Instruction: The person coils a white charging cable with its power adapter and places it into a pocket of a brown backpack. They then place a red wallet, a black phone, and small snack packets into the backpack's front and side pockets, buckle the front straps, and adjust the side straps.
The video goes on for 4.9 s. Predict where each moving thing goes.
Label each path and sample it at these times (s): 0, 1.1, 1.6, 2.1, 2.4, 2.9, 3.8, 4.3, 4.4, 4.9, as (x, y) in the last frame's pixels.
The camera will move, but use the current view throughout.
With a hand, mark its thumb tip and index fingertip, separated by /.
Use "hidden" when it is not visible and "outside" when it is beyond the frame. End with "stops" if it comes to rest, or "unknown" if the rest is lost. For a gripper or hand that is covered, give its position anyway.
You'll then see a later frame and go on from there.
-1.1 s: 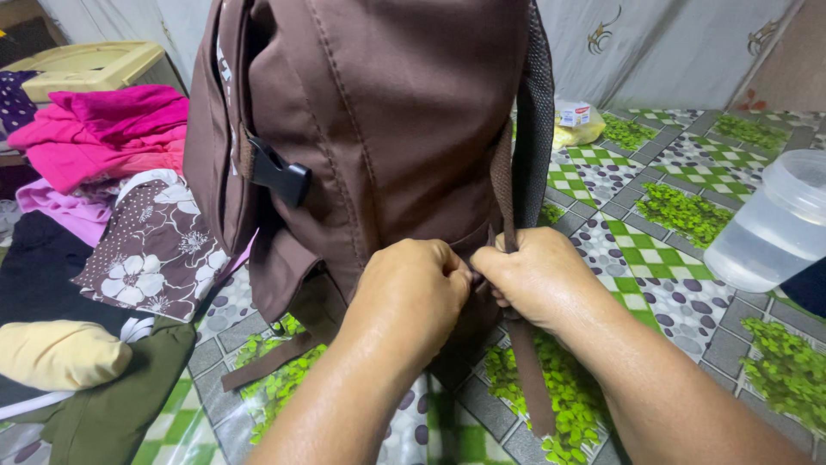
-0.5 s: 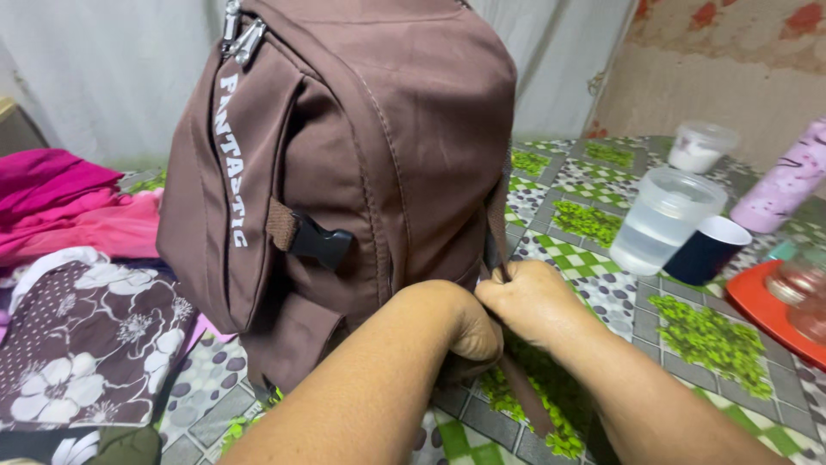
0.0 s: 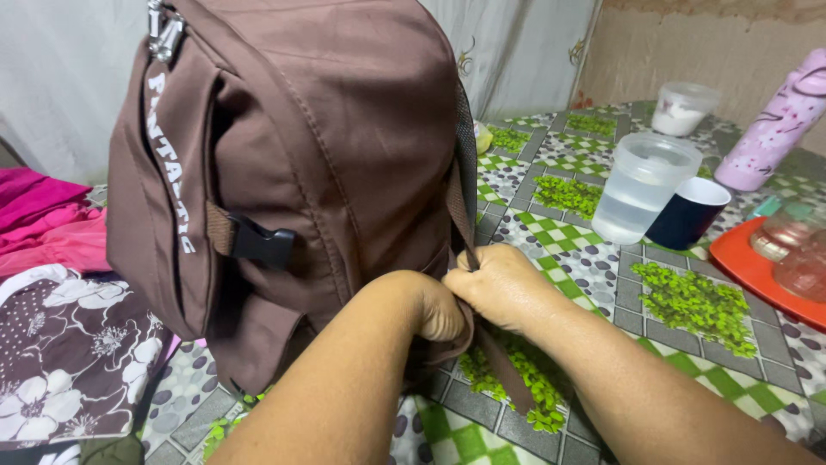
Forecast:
brown backpack: (310, 194) (314, 187) (320, 190) (322, 187) (321, 181) (327, 192) (317, 187) (312, 192) (299, 198) (306, 200)
left hand: (460, 328)/(459, 336) (464, 315)/(457, 322) (467, 303)/(459, 305) (435, 289)/(429, 295) (437, 305)/(436, 309) (429, 304)/(427, 299) (196, 397)/(213, 398) (235, 333)/(223, 311) (234, 325)/(223, 310) (208, 299)/(208, 307)
right hand: (454, 276)/(463, 290) (442, 272)/(451, 287) (446, 269)/(454, 283) (447, 263)/(451, 280) (450, 268)/(450, 283) (448, 268)/(453, 284) (447, 263)/(448, 276) (454, 268)/(469, 287) stops

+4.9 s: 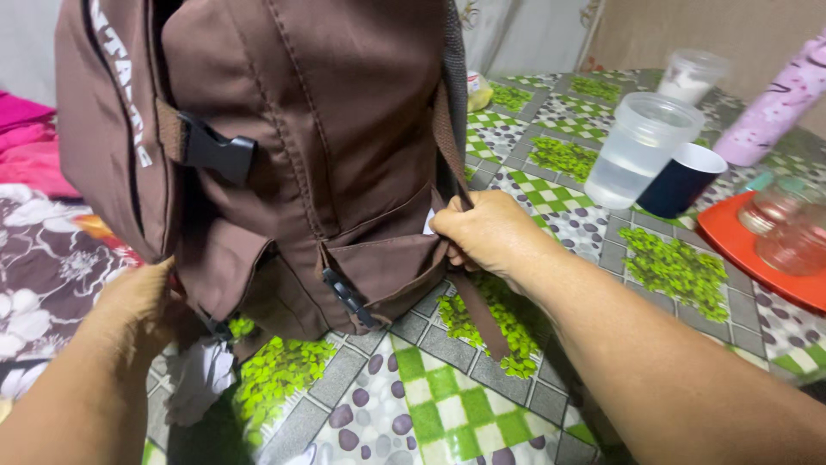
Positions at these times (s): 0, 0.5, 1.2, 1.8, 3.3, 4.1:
brown backpack: (284, 136) (298, 139) (288, 136) (300, 131) (304, 129) (306, 134)
red snack packet: (114, 245) (58, 235) (401, 235) (379, 189) (435, 199) hidden
left hand: (185, 242)/(186, 251) (98, 271)/(69, 248) (450, 252)/(427, 202) (432, 231)/(371, 195) (426, 204)/(414, 203) (414, 224)/(417, 219)

